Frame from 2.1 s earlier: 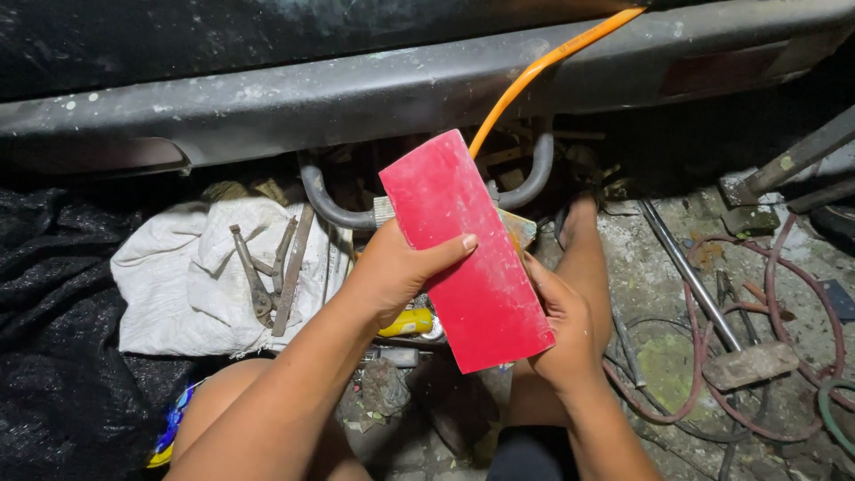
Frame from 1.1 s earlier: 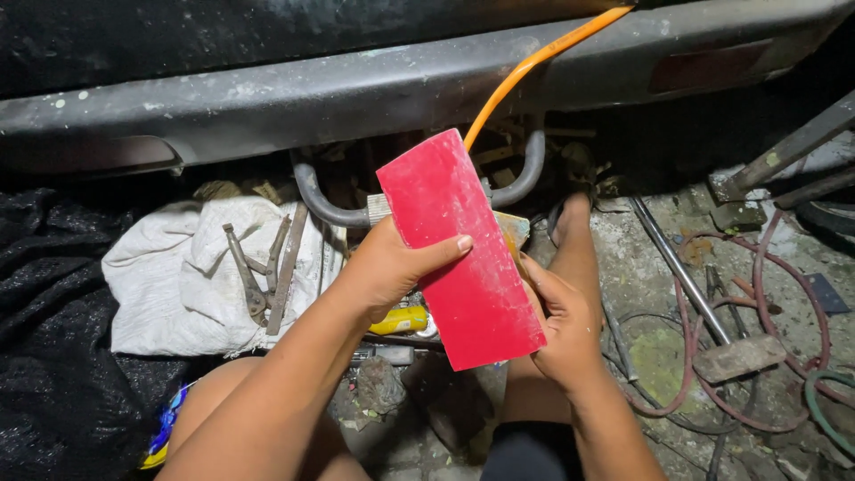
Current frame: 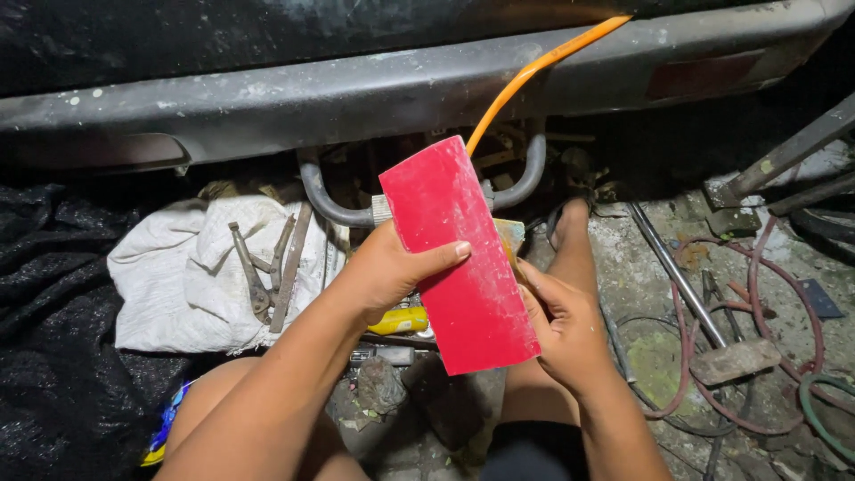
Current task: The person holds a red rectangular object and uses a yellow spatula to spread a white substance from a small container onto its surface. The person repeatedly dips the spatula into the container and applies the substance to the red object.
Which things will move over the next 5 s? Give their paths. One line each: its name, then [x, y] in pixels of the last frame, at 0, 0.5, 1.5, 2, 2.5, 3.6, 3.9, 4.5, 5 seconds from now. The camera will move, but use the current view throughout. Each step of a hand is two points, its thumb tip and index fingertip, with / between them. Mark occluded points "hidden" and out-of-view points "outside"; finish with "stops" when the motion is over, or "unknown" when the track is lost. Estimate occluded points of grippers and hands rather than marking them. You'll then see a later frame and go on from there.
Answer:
red rectangular plastic sheet: [458, 255] [451, 260] [463, 269] [470, 268] [461, 246] [410, 274] [427, 271] [423, 258] [425, 254]
yellow spatula: [510, 249] [503, 249] [505, 241] [511, 239] [543, 231] [539, 287] [573, 298] [549, 265] [478, 182]
left hand: [470, 251]/[463, 221] [464, 256]/[455, 226] [474, 260]/[467, 233] [483, 260]/[475, 235] [473, 239]/[466, 217] [428, 221]/[442, 249] [444, 237]/[442, 210] [417, 223]/[427, 210] [411, 205]/[416, 192]
right hand: [507, 290]/[506, 254] [495, 294]/[495, 256] [507, 301]/[496, 265] [512, 301]/[495, 267] [552, 264]/[544, 234] [574, 306]/[550, 294] [610, 329]/[577, 305] [575, 292]/[540, 251] [494, 213]/[483, 171]

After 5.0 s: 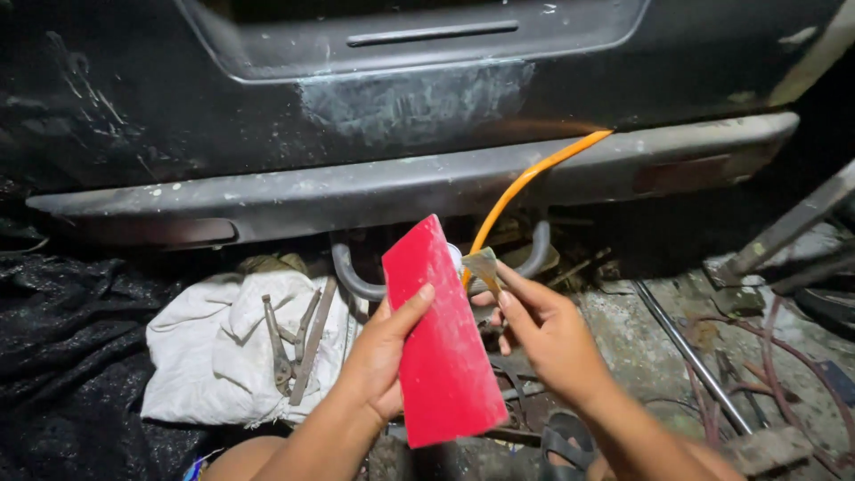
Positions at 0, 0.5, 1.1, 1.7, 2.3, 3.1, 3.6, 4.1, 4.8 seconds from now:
red rectangular plastic sheet: [441, 334] [458, 330] [453, 315] [447, 309] [443, 305] [411, 306] [364, 329] [395, 335] [434, 336]
yellow spatula: [486, 273] [472, 257] [472, 260] [470, 272] [473, 272] [492, 274] [516, 271] [475, 286] [491, 292]
left hand: [430, 292]/[433, 280] [449, 289]/[451, 280] [448, 293]/[456, 281] [446, 293]/[448, 280] [448, 295]/[448, 276] [412, 281]/[408, 272] [347, 287]/[361, 283] [392, 301]/[403, 300] [438, 312]/[448, 315]
right hand: [500, 299]/[490, 263] [469, 291]/[473, 244] [454, 309]/[475, 250] [457, 314]/[462, 263] [457, 320]/[463, 268] [508, 285]/[496, 257] [529, 286]/[492, 276] [484, 296]/[462, 309] [502, 298]/[471, 307]

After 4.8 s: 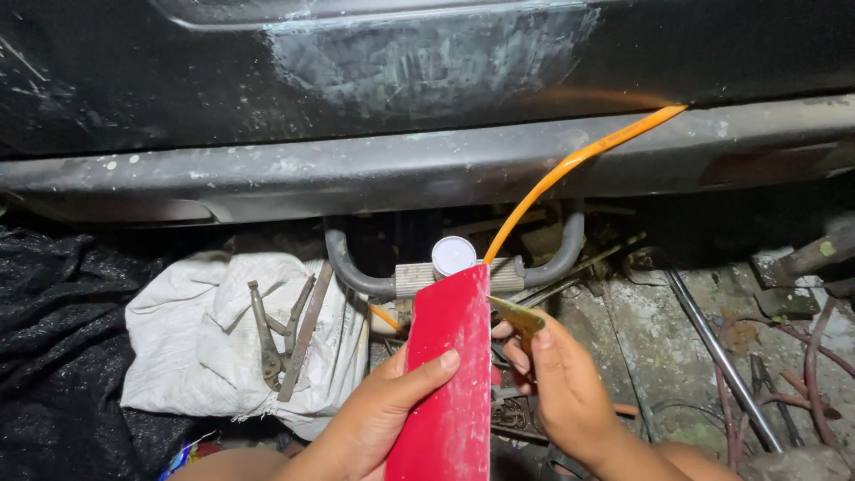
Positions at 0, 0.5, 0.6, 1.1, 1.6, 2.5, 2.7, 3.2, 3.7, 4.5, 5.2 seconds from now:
red rectangular plastic sheet: [445, 379] [441, 384] [441, 385] [443, 388] [400, 364] [413, 356] [415, 358] [416, 375] [418, 382] [424, 405] [406, 366]
yellow spatula: [522, 321] [529, 326] [530, 323] [497, 324] [455, 351] [476, 371] [478, 372] [480, 383] [484, 377] [544, 306] [493, 318]
left hand: [452, 354]/[465, 345] [450, 360]/[461, 345] [450, 360]/[463, 346] [455, 365]/[467, 352] [404, 345]/[416, 313] [428, 342]/[423, 328] [431, 346]/[426, 330] [434, 366]/[430, 355] [438, 382]/[433, 375] [442, 400]/[428, 395] [395, 334]/[398, 315]
right hand: [537, 335]/[495, 335] [547, 320]/[500, 338] [547, 319]/[497, 330] [504, 346]/[480, 320] [462, 361]/[449, 352] [476, 355]/[508, 411] [480, 360]/[506, 413] [485, 370]/[516, 422] [491, 365]/[510, 420] [549, 305]/[562, 370] [504, 330]/[479, 340]

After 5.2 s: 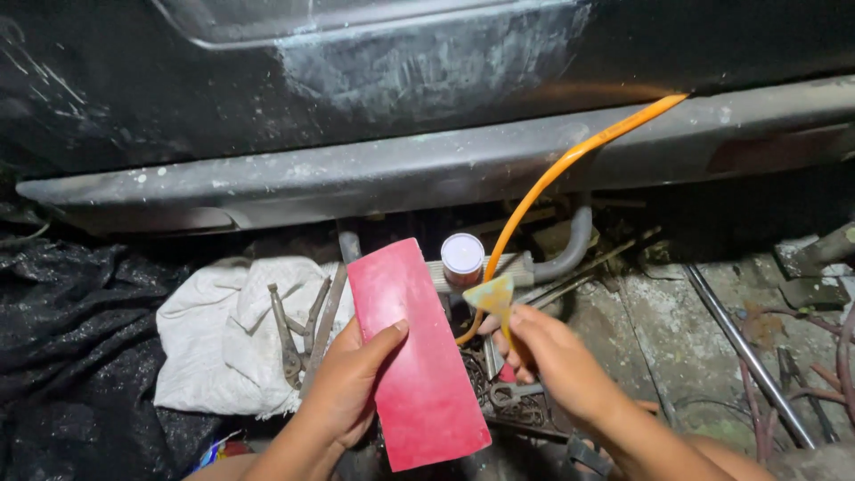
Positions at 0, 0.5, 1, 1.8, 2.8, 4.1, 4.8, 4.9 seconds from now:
red rectangular plastic sheet: [415, 355] [368, 334] [386, 321] [391, 362] [405, 305] [414, 323] [452, 340] [461, 347]
yellow spatula: [500, 309] [482, 323] [504, 312] [510, 328] [519, 295] [515, 291] [522, 298] [520, 305]
left hand: [404, 325]/[407, 308] [352, 308]/[355, 300] [379, 309]/[373, 283] [393, 303]/[437, 328] [403, 319]/[413, 308] [423, 343]/[423, 343] [448, 339]/[443, 327] [450, 336]/[439, 312]
right hand: [511, 320]/[486, 331] [503, 341]/[477, 323] [516, 327]/[504, 316] [524, 325]/[509, 353] [525, 315]/[500, 297] [532, 312]/[520, 307] [548, 326]/[532, 311] [548, 328]/[526, 323]

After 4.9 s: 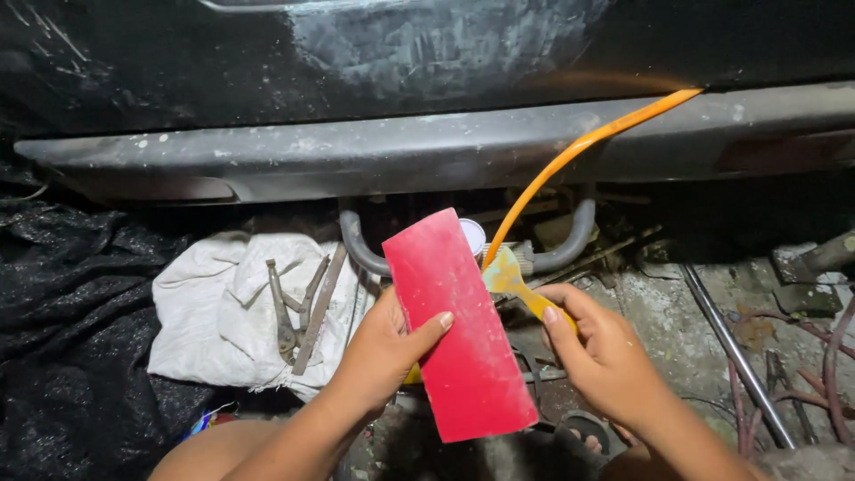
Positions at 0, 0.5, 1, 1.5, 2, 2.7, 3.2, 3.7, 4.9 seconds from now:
red rectangular plastic sheet: [458, 327] [454, 343] [446, 361] [422, 367] [418, 364] [410, 358] [395, 386] [386, 384] [419, 387]
yellow spatula: [520, 290] [524, 296] [543, 275] [554, 266] [515, 289] [505, 293] [479, 296] [467, 295] [533, 319]
left hand: [448, 316]/[439, 293] [456, 318]/[450, 287] [461, 344]/[448, 299] [437, 322]/[452, 313] [435, 316]/[454, 325] [437, 305]/[472, 329] [442, 308]/[461, 349] [426, 302]/[440, 337] [457, 331]/[473, 384]
right hand: [546, 313]/[524, 308] [553, 331]/[531, 312] [564, 314]/[549, 303] [570, 305]/[553, 311] [548, 336]/[541, 334] [528, 341]/[527, 362] [512, 339]/[498, 286] [494, 344]/[484, 289] [539, 320]/[561, 347]

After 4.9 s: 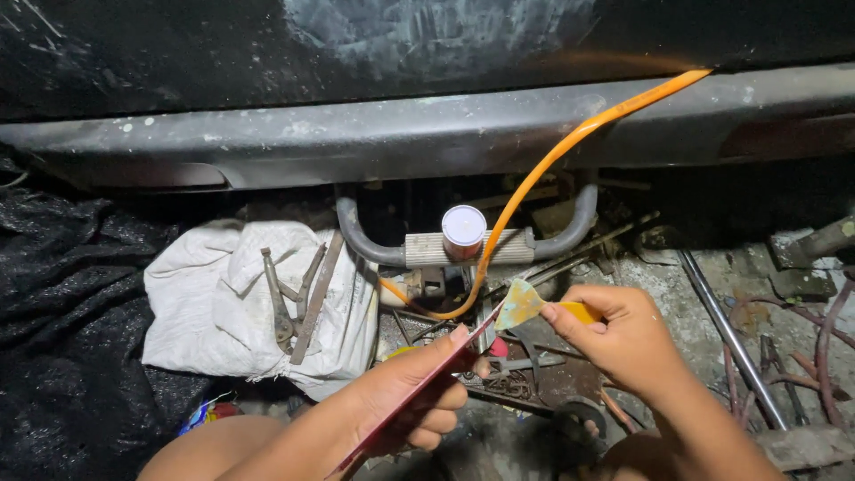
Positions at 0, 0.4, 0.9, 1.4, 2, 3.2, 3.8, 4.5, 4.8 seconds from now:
red rectangular plastic sheet: [425, 379] [444, 386] [438, 324] [428, 308] [421, 296] [453, 342] [399, 294] [460, 347] [452, 345]
yellow spatula: [540, 309] [525, 338] [517, 273] [495, 274] [494, 309] [491, 285] [498, 305] [541, 274] [562, 249]
left hand: [463, 322]/[480, 377] [484, 337]/[487, 375] [438, 287]/[429, 280] [424, 277]/[414, 258] [430, 294]/[409, 266] [442, 290]/[441, 276] [400, 280]/[379, 250] [472, 339]/[464, 319] [458, 311]/[450, 293]
right hand: [546, 310]/[568, 337] [532, 341]/[555, 360] [549, 310]/[542, 266] [527, 306]/[515, 270] [522, 316]/[519, 345] [512, 323]/[507, 284] [530, 314]/[512, 341] [562, 294]/[547, 316] [587, 293]/[571, 257]

